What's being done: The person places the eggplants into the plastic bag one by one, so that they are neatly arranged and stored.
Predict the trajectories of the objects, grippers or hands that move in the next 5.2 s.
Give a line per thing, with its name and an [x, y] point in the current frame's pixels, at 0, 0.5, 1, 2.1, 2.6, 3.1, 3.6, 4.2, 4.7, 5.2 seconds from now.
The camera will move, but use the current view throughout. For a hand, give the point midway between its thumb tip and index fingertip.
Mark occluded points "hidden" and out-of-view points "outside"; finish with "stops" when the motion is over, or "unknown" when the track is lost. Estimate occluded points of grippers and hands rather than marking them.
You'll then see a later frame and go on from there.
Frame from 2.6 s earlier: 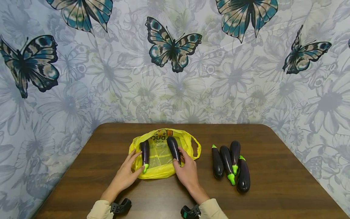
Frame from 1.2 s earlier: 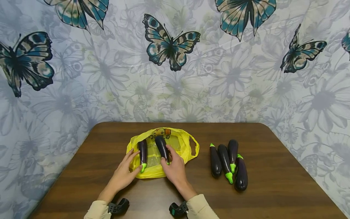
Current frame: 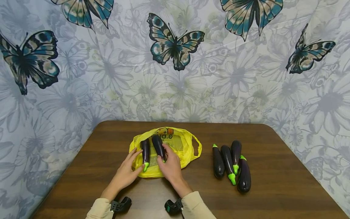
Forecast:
dark purple eggplant with green stem: [159, 147] [159, 148] [158, 150] [154, 151] stops
right hand: [160, 150] [160, 152] [158, 153] [155, 155] [154, 156] [153, 156] [153, 157] [152, 157] [153, 156] [155, 154]

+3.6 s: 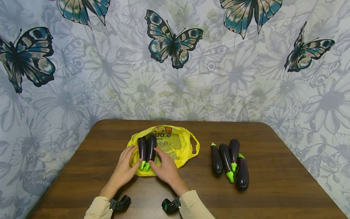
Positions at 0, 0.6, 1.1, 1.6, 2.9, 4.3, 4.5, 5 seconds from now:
right hand: [151, 155] [151, 156] [151, 155] [153, 153] [163, 153] [180, 156] [183, 156] [185, 157]

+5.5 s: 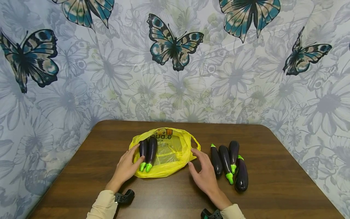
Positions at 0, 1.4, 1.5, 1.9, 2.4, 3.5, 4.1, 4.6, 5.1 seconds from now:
dark purple eggplant with green stem: [216, 161] [216, 161] [216, 161] [216, 161] [214, 158] [210, 156] stops
right hand: [190, 157] [207, 153] [208, 153] [209, 153] [209, 154] [208, 155] stops

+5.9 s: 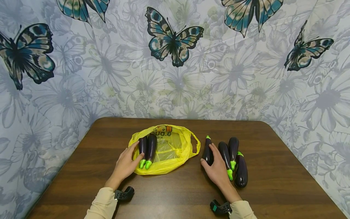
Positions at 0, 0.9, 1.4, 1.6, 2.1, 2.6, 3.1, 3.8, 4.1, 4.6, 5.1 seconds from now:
dark purple eggplant with green stem: [208, 152] [207, 149] [205, 148] [204, 147] [202, 146] [199, 146] [195, 145] [191, 144] [189, 144] [185, 145] [181, 145]
right hand: [206, 152] [206, 150] [204, 149] [203, 149] [200, 148] [197, 147] [193, 146] [189, 147] [187, 147] [182, 147] [178, 148]

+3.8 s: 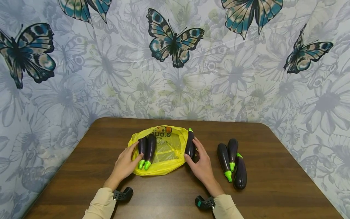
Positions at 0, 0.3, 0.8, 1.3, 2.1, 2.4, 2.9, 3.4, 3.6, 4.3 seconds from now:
dark purple eggplant with green stem: [190, 145] [188, 145] [184, 146] [180, 146] [173, 147] [171, 147] [164, 148] [161, 149] [160, 150] [159, 152]
right hand: [188, 147] [187, 148] [182, 148] [178, 148] [171, 149] [168, 150] [161, 152] [158, 153] [157, 152] [156, 155]

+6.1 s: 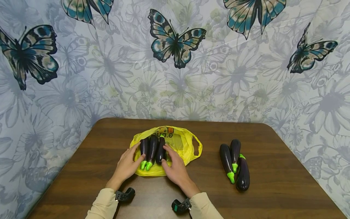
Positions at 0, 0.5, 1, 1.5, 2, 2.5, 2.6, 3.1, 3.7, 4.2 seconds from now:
right hand: [162, 154] [163, 153] [164, 154] [166, 155] [168, 155] [170, 155] [170, 155] [173, 156] [177, 158] [180, 158]

